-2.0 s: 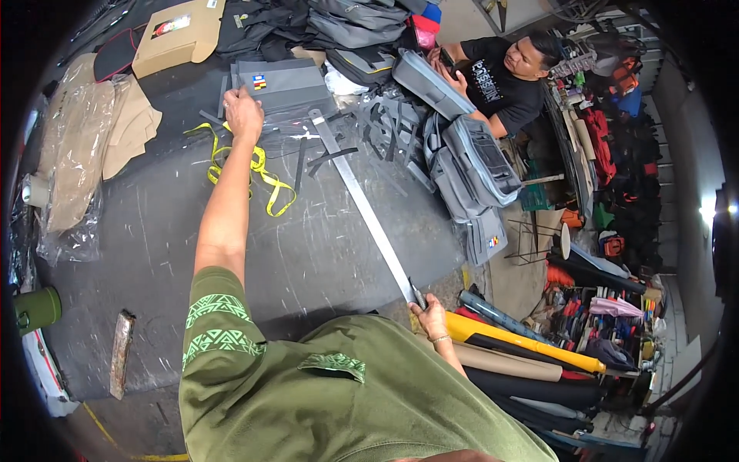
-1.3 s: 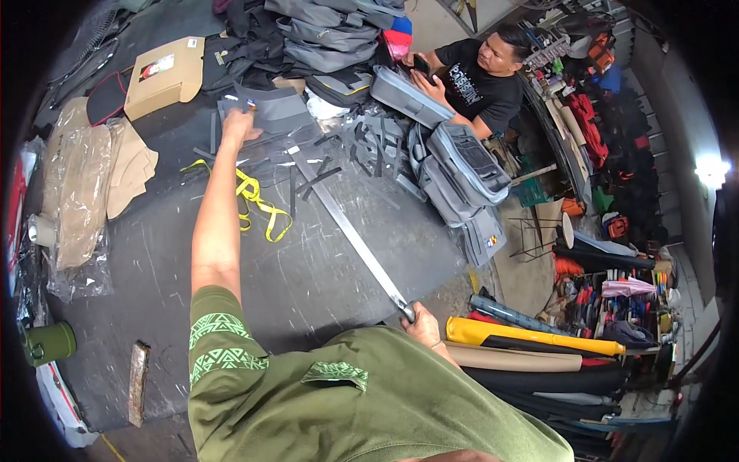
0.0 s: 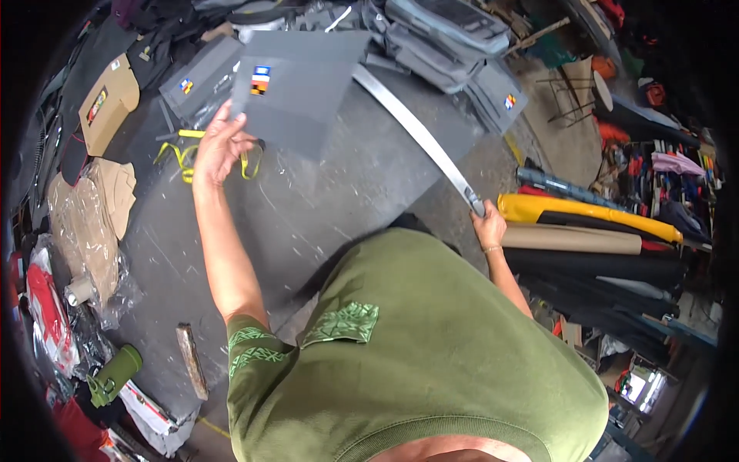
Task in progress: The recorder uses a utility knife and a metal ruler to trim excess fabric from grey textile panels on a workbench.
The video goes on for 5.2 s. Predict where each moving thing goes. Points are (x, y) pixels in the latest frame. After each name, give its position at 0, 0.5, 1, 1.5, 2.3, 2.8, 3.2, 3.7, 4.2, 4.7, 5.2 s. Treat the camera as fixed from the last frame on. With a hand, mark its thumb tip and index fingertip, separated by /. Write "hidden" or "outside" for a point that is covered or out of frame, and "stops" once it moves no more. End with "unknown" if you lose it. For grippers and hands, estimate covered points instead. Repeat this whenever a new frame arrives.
grey fabric panel with flag patch: (294, 90) (356, 173) (354, 173) (339, 185) (341, 175) (342, 177) (355, 174) (354, 180) (357, 182) stops
long metal ruler: (420, 133) (412, 133) (423, 146) (423, 146) (417, 143) (440, 133) (424, 150) (402, 168) (409, 176) (418, 177) (420, 179)
utility knife: (476, 204) (467, 205) (479, 185) (466, 183) (448, 172) (480, 168) (477, 208) (459, 213) (438, 203) (436, 198) (434, 194)
left hand: (248, 116)/(247, 97) (312, 161)/(312, 148) (321, 176)/(289, 161) (355, 209)/(325, 214) (356, 208)/(334, 187) (339, 211)/(306, 194) (354, 213)/(315, 186) (333, 213)/(297, 192) (363, 147)/(339, 123) (368, 146)/(348, 119) (371, 147)/(349, 115)
right hand: (474, 214)/(485, 212) (458, 213)/(474, 215) (474, 186)/(477, 182) (464, 187)/(465, 190) (446, 179)/(442, 175) (475, 168)/(477, 173) (467, 204)/(474, 215) (448, 213)/(454, 219) (432, 207)/(435, 209) (429, 199)/(431, 203) (426, 195)/(427, 200)

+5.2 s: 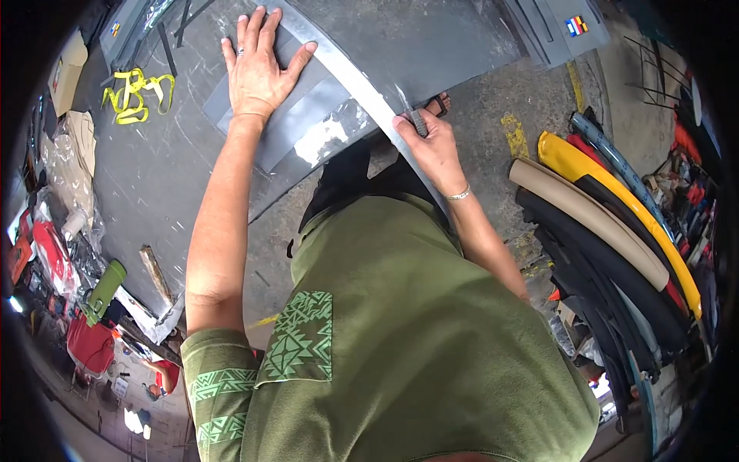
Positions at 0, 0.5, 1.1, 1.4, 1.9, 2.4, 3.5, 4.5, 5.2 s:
utility knife: (416, 119) (417, 118) (417, 115) (418, 115) (414, 117) (411, 116) (420, 120) (423, 117) (332, 29)
left hand: (318, 48)/(284, 9) (321, 52)/(279, 13) (323, 52)/(283, 12) (323, 52)/(284, 11) (327, 59)/(283, 10) (323, 59)/(280, 10) (327, 59)/(283, 12) (335, 49)/(286, 9) (350, 63)/(294, 6)
right hand: (400, 120)/(406, 124) (397, 119)/(406, 127) (394, 117)/(401, 126) (395, 117)/(402, 127) (392, 117)/(402, 128) (392, 117)/(402, 126) (397, 118)/(406, 128) (404, 116)/(422, 125) (356, 50)/(339, 13)

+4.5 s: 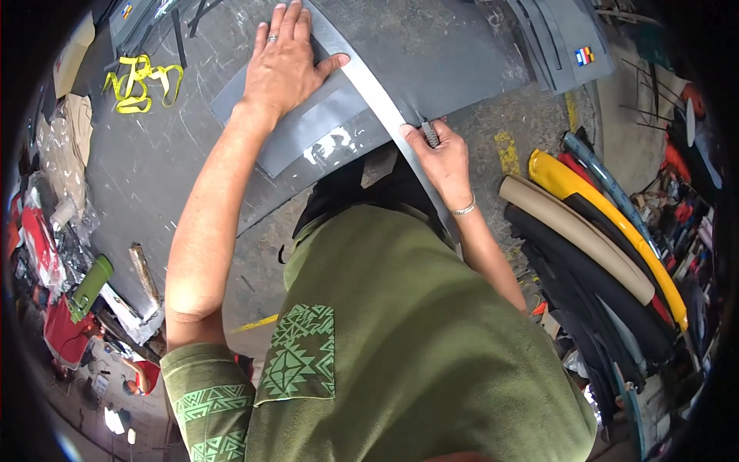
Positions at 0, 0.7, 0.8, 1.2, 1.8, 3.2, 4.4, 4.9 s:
grey fabric panel with flag patch: (297, 102) (304, 103) (305, 105) (302, 105) (294, 108) (261, 129) (305, 101) (330, 83)
long metal ruler: (382, 104) (386, 109) (387, 110) (390, 109) (386, 108) (444, 54) (412, 53) (419, 61)
utility knife: (428, 132) (350, 37) (349, 39) (349, 40) (396, 107) (508, 116) (458, 112) (481, 143)
left hand: (349, 58)/(303, 11) (362, 73)/(312, 9) (359, 73)/(311, 12) (358, 69)/(312, 9) (351, 68)/(315, 6) (442, 171)/(446, 153) (323, 142)/(272, 96) (347, 117)/(290, 74)
right hand: (410, 130)/(427, 140) (372, 61)/(359, 21) (371, 61)/(356, 21) (362, 67)/(362, 21) (418, 140)/(407, 96) (488, 107)/(491, 121) (451, 109)/(457, 120) (464, 134)/(471, 151)

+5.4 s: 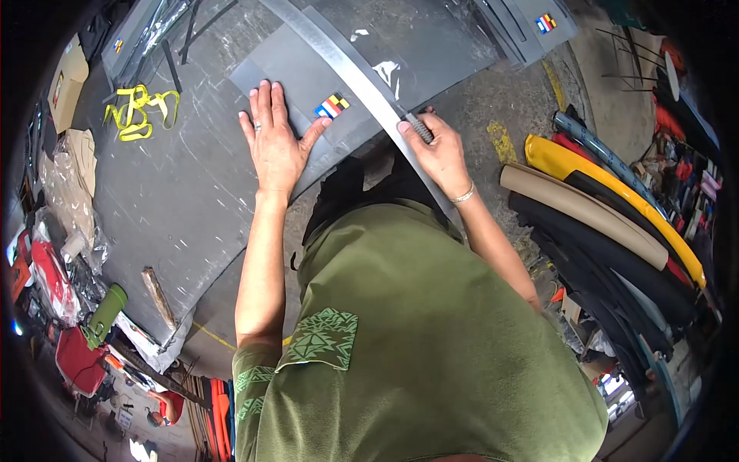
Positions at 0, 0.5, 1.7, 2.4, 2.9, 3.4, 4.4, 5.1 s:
long metal ruler: (372, 97) (372, 95) (360, 108) (374, 104) (377, 106) (374, 108) (369, 103) (368, 103)
utility knife: (418, 127) (420, 125) (433, 135) (425, 148) (415, 143) (418, 143) (409, 117) (410, 114)
right hand: (406, 126)/(418, 124) (406, 127)/(422, 127) (419, 138)/(423, 134) (413, 149)/(422, 142) (410, 148)/(410, 124) (408, 142)/(408, 126) (392, 121)/(397, 129) (392, 118)/(398, 122)

